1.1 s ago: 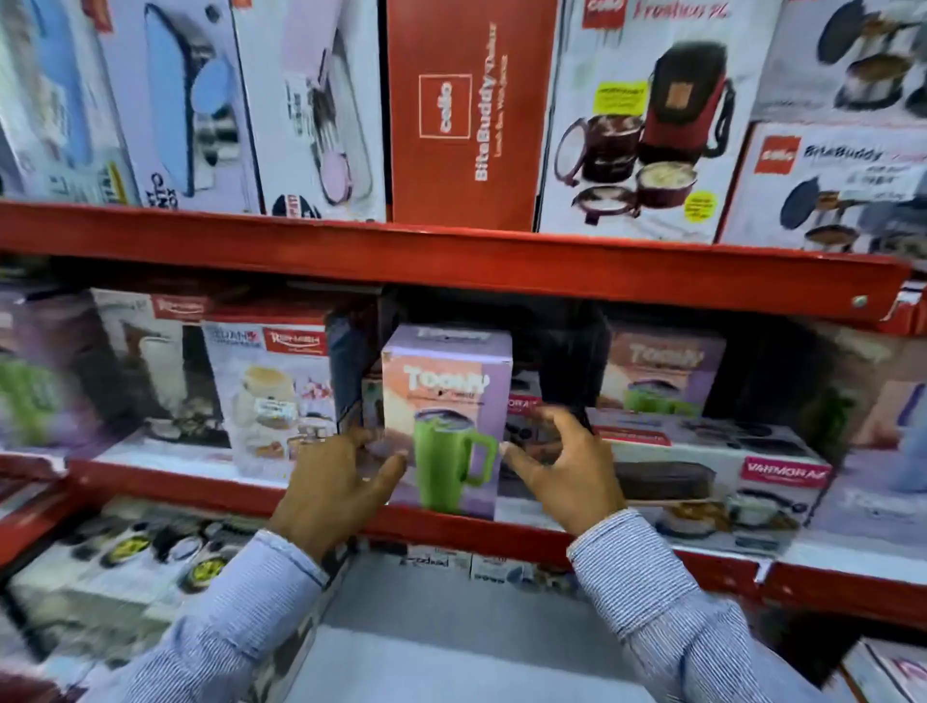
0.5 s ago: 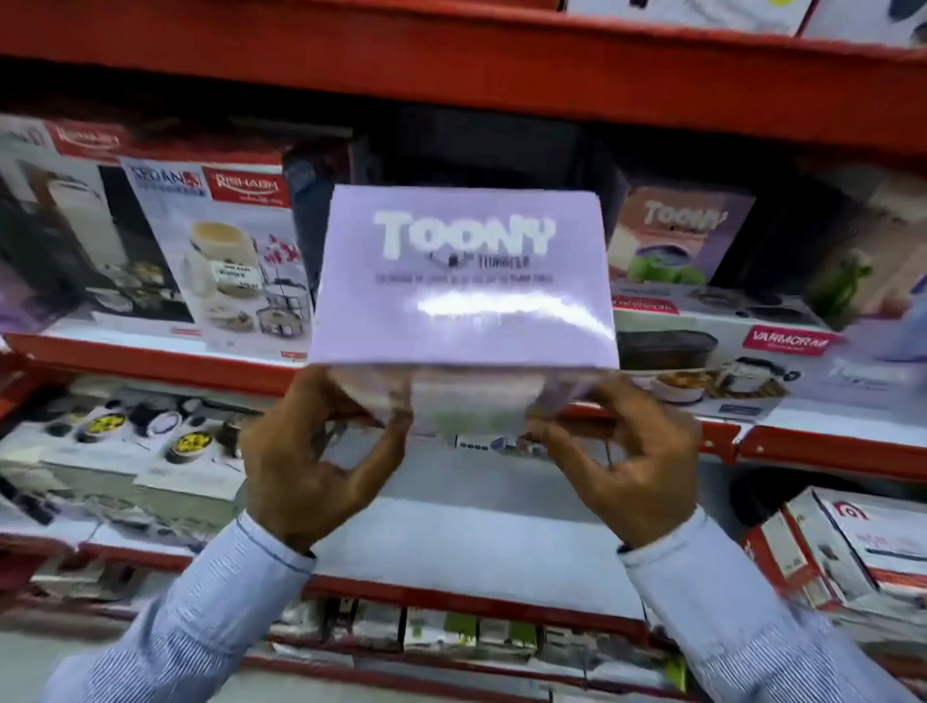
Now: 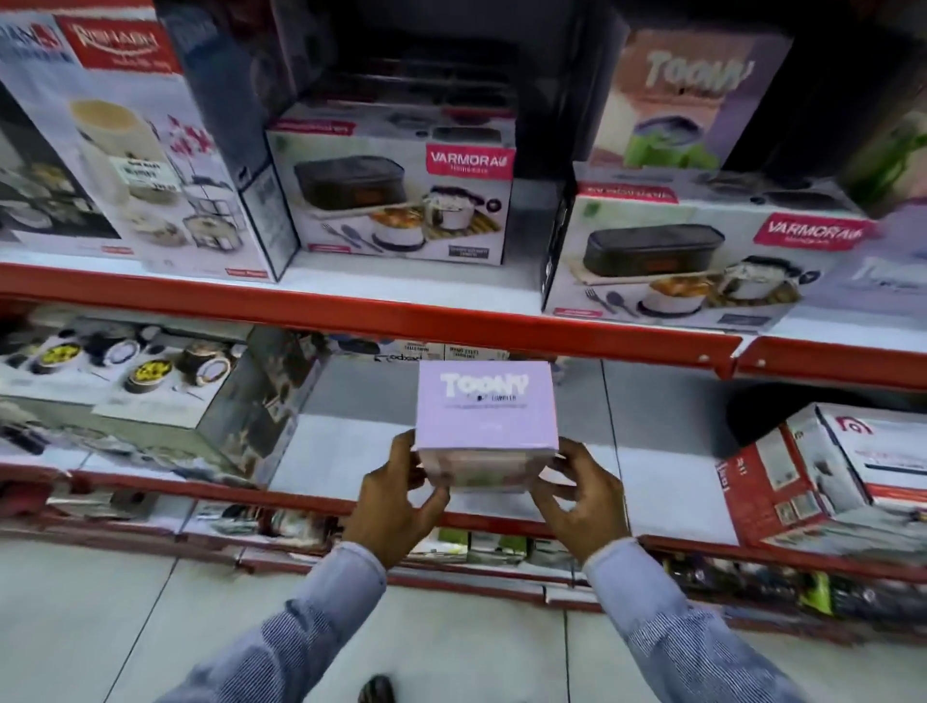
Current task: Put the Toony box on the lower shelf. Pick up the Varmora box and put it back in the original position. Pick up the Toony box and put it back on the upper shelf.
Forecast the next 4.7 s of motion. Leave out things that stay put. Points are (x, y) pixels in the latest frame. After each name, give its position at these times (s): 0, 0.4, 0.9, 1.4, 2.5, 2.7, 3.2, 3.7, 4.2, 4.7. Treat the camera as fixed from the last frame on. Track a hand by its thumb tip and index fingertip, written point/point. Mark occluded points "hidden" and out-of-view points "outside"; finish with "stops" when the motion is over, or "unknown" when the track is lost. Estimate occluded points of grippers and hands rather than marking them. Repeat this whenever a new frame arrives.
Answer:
purple Toony green tumbler box: (487, 431) (497, 447) (500, 452) (500, 452) (500, 452) (500, 452) (584, 407) (735, 196) (694, 212) (688, 212)
white Varmora lunch box carton: (695, 254) (695, 254) (695, 254) (631, 195) (382, 230) stops
left hand: (451, 481)/(428, 445) (444, 491)/(446, 453) (548, 291)/(525, 248) (517, 240)/(455, 154) (380, 406)/(355, 363) (450, 477)/(423, 422) (527, 442)/(493, 369) (702, 221)/(638, 137) (667, 211)/(619, 151) (656, 220)/(608, 160)
right hand: (525, 480)/(538, 436) (542, 495)/(544, 454) (779, 314)/(867, 275) (723, 263)/(778, 224) (605, 400)/(601, 382) (557, 487)/(557, 437) (655, 456)/(668, 403) (840, 209)/(870, 150) (785, 199)/(794, 168) (771, 207)/(784, 171)

